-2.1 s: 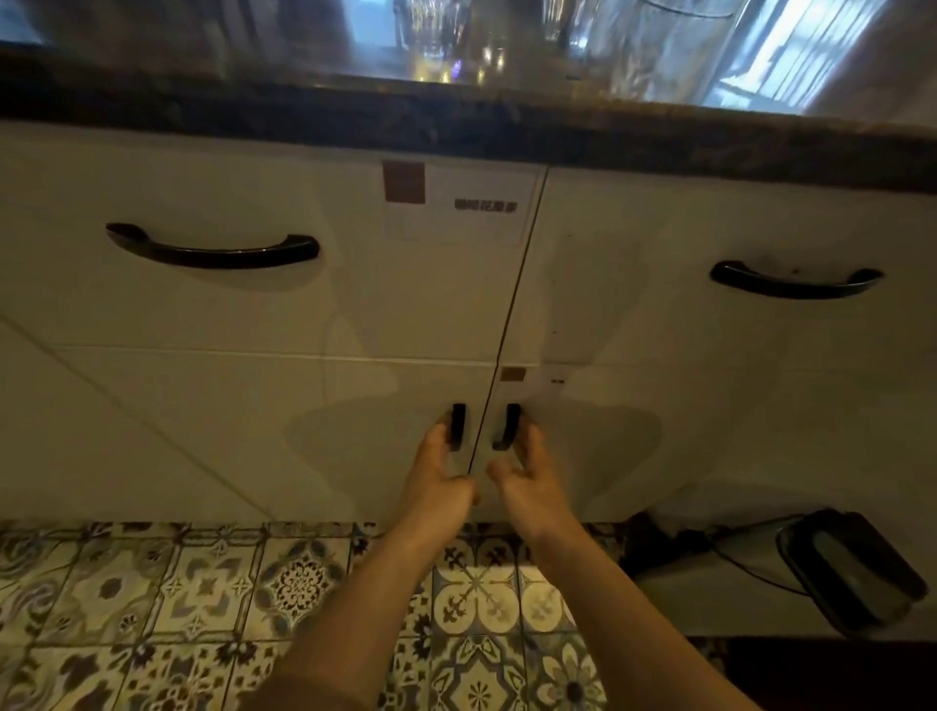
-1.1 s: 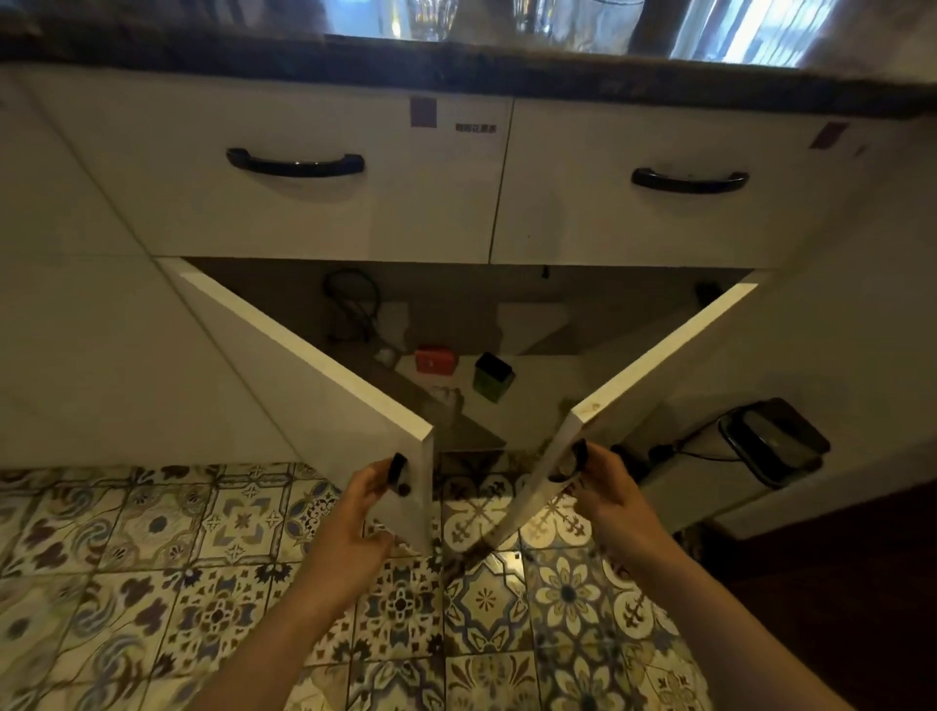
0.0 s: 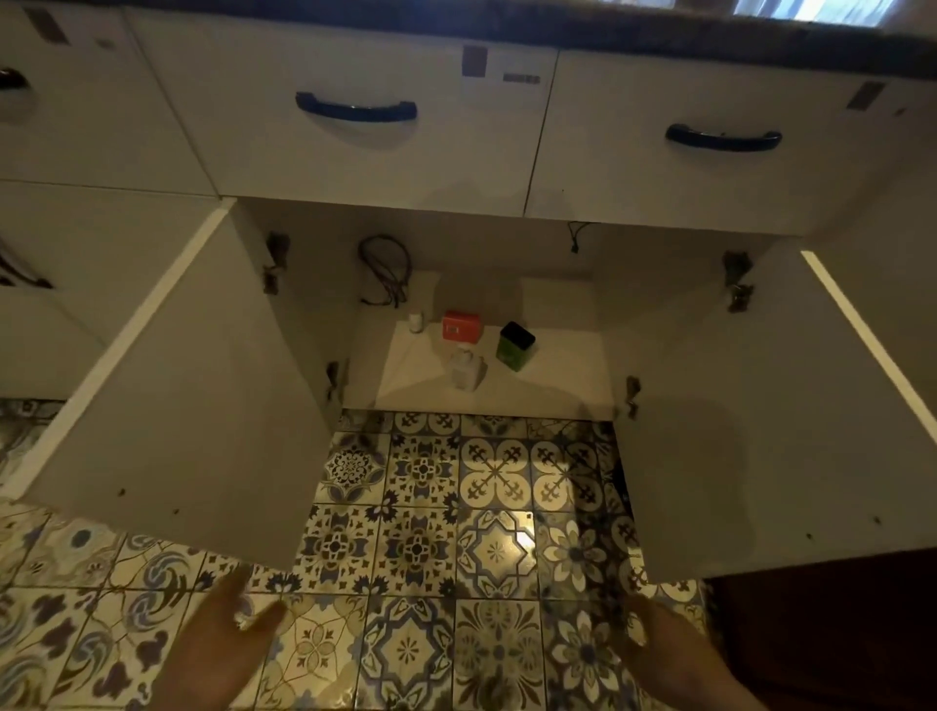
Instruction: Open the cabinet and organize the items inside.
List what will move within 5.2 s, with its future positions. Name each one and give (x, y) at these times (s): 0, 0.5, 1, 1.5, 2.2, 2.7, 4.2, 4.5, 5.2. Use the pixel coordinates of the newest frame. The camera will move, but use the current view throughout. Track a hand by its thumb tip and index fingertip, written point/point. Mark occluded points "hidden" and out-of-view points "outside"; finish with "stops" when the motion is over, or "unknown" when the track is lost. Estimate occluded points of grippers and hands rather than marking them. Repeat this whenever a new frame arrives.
white pump bottle: (466, 368) (466, 368) (466, 368) (466, 368) (466, 368) (466, 368) (376, 315) stops
green tin with black lid: (514, 346) (514, 346) (514, 346) (514, 346) (514, 346) (506, 342) (427, 347) (419, 345) (369, 339)
left hand: (285, 607)/(249, 573) (508, 462)/(481, 389) (526, 446)/(495, 368) (535, 395)/(509, 327) (470, 368)/(458, 330) (465, 379)/(451, 333) (370, 324)/(360, 302) (374, 326)/(360, 301) (428, 396)/(405, 383)
right hand: (603, 620)/(610, 595) (520, 443)/(529, 388) (556, 443)/(564, 388) (585, 394)/(588, 342) (490, 358)/(495, 329) (499, 342)/(507, 314) (428, 348)/(421, 331) (422, 347)/(414, 323) (372, 341)/(366, 319)

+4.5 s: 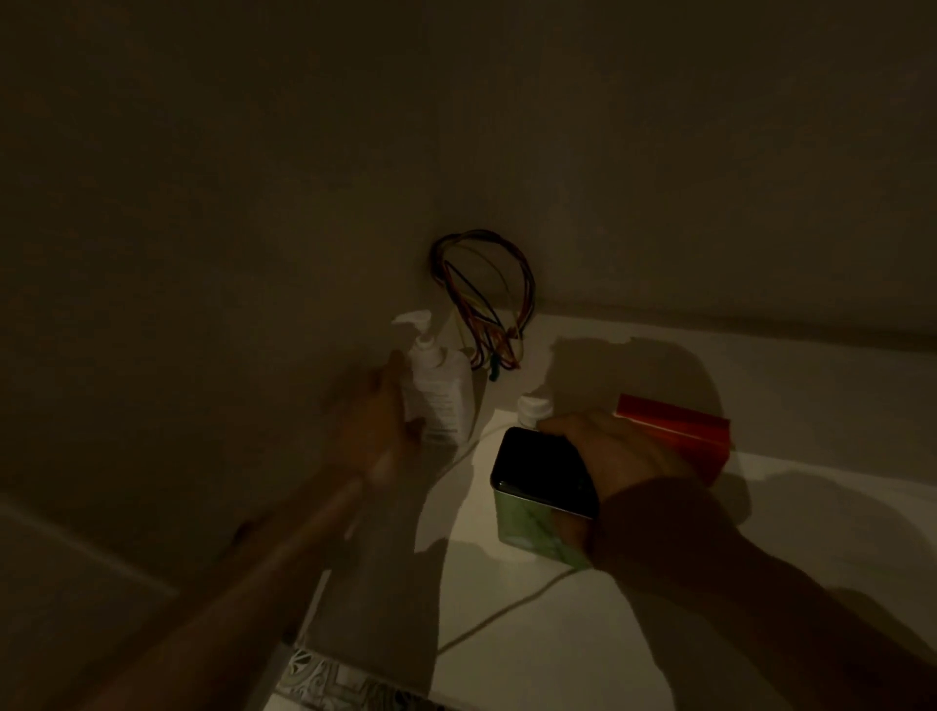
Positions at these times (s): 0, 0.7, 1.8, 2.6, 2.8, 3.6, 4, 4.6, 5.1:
green tin with black lid: (542, 494) (402, 455) (388, 446) stops
small white pill bottle: (534, 412) (534, 412) hidden (401, 526) (368, 515) (358, 518) (357, 517) (344, 506) (344, 506)
red tissue pack: (676, 434) (676, 434) (655, 443) (564, 581) (471, 607) (386, 608) (344, 604) (334, 595) (334, 595)
left hand: (422, 418)/(399, 350) (554, 676)/(487, 593) (558, 437)/(567, 353) (396, 524)/(394, 530) (357, 524)/(376, 489) (343, 503)/(351, 461) (357, 524)/(357, 450) (586, 584)/(576, 534) (824, 698)/(758, 552)
right hand: (551, 508)/(532, 424) (403, 463)/(397, 397) (663, 480)/(682, 395) (580, 626)/(579, 545) (487, 652)/(484, 551) (392, 649)/(398, 543) (358, 632)/(373, 542) (671, 572)/(681, 521) (887, 655)/(902, 582)

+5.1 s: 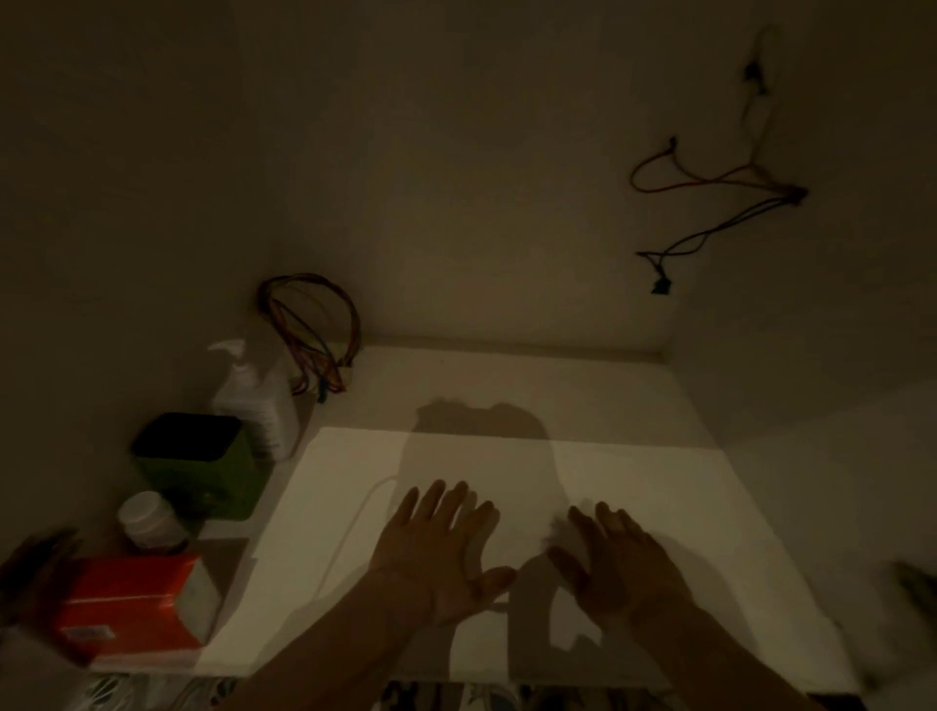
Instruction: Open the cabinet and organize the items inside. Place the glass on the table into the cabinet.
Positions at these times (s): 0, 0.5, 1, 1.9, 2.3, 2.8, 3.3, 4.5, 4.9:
left hand: (511, 571)/(490, 494) (548, 534)/(508, 469) (791, 559)/(588, 502) unknown
right hand: (553, 540)/(575, 499) (559, 533)/(574, 489) (748, 565)/(713, 487) unknown

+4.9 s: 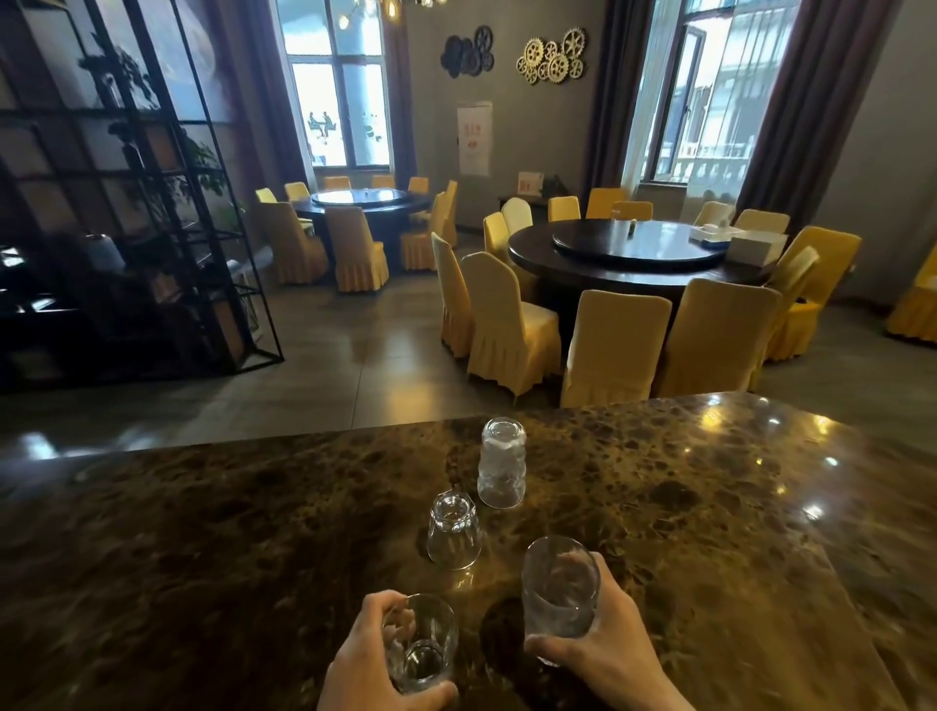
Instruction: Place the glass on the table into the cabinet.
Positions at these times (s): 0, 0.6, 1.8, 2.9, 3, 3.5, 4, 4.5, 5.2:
short clear glass: (419, 642) (422, 620) (422, 620) (422, 620) (422, 620) (428, 633) (429, 646) (418, 672) (390, 675)
short clear glass: (454, 529) (454, 529) (437, 504) (462, 514) (460, 515) (452, 520) (434, 538) (385, 571) (396, 564)
tall textured glass: (502, 462) (502, 462) (567, 476) (566, 492) (564, 488) (564, 488) (564, 488) (564, 488) (562, 496)
left hand: (471, 704)/(413, 606) (448, 528)/(434, 468) (468, 529)/(436, 478) (488, 548)/(442, 474) (466, 535)/(412, 474) (482, 654)/(437, 530) (465, 674)/(436, 573) (458, 703)/(430, 600) (582, 632)/(535, 519)
right hand: (514, 654)/(550, 567) (585, 468)/(578, 427) (545, 494)/(561, 472) (567, 541)/(580, 478) (603, 518)/(606, 459) (445, 535)/(427, 462) (441, 567)/(413, 497) (396, 591)/(360, 529) (534, 470)/(515, 414)

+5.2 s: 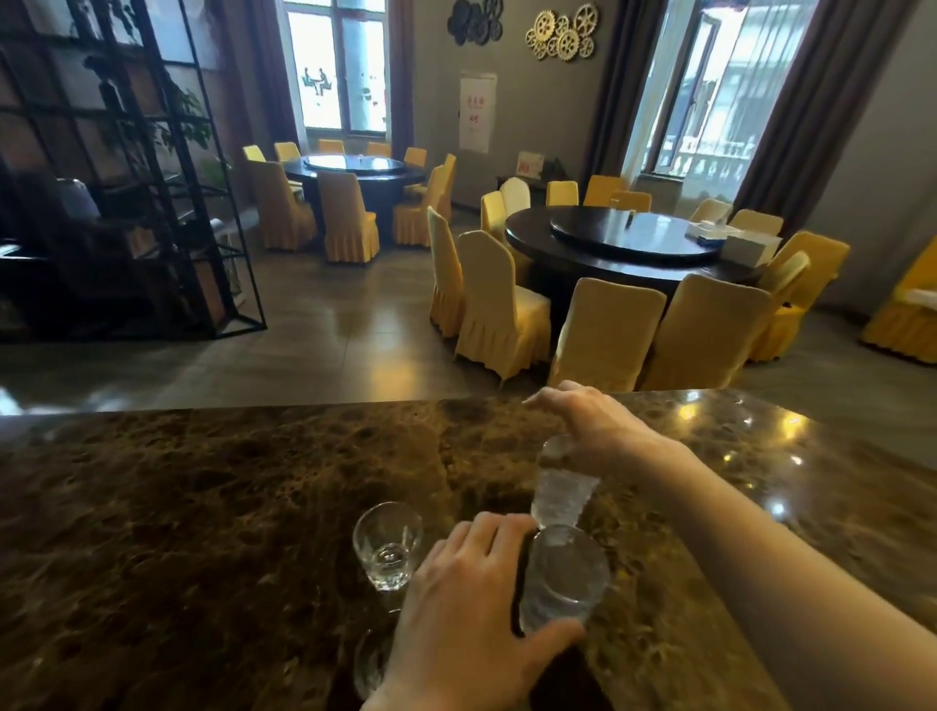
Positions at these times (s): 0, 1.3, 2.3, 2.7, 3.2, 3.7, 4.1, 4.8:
short clear glass: (375, 660) (375, 660) (400, 676) (388, 680) (413, 669) (356, 698) outside outside
short clear glass: (388, 545) (388, 545) (388, 545) (388, 545) (380, 554) (391, 530) (435, 639) outside
tall textured glass: (561, 583) (565, 642) (528, 679) stops
tall textured glass: (564, 485) (491, 513) (497, 501) stops
left hand: (594, 630)/(547, 510) (596, 684)/(555, 556) (448, 698)/(413, 625) outside/(375, 577) (433, 700)/(422, 566) outside/(379, 586) outside/(307, 673) outside
right hand: (538, 458)/(521, 399) (487, 523)/(464, 460) (444, 507)/(437, 482) (392, 551)/(345, 494) (395, 566)/(343, 523) (398, 570)/(357, 492) outside/(382, 577) outside

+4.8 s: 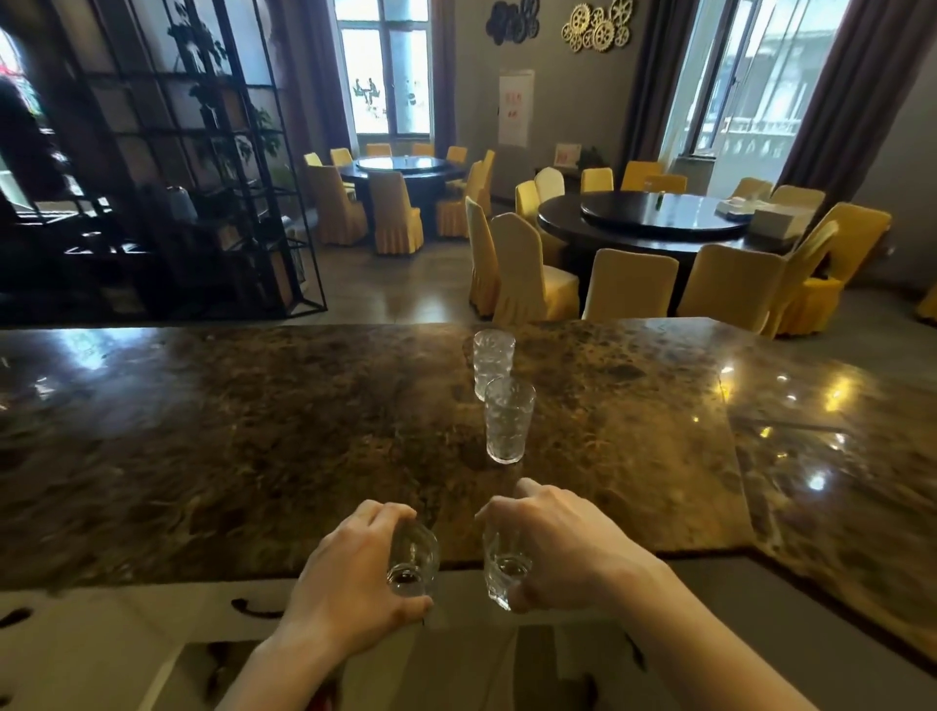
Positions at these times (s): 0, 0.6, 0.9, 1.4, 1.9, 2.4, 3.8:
short clear glass: (410, 560) (352, 644) (348, 703) outside (397, 686) (405, 638) (399, 638)
short clear glass: (507, 566) (432, 640) (414, 708) outside (424, 707) (414, 696) (393, 682)
left hand: (447, 602)/(423, 502) (374, 687)/(368, 590) outside/(358, 654) outside/(387, 704) (405, 706)/(394, 661) (414, 652)/(403, 617) (379, 640)/(374, 619)
right hand: (505, 601)/(478, 507) (418, 671)/(409, 588) outside/(400, 656) outside/(416, 701) outside/(416, 682) outside/(410, 671) (386, 698)/(390, 655)

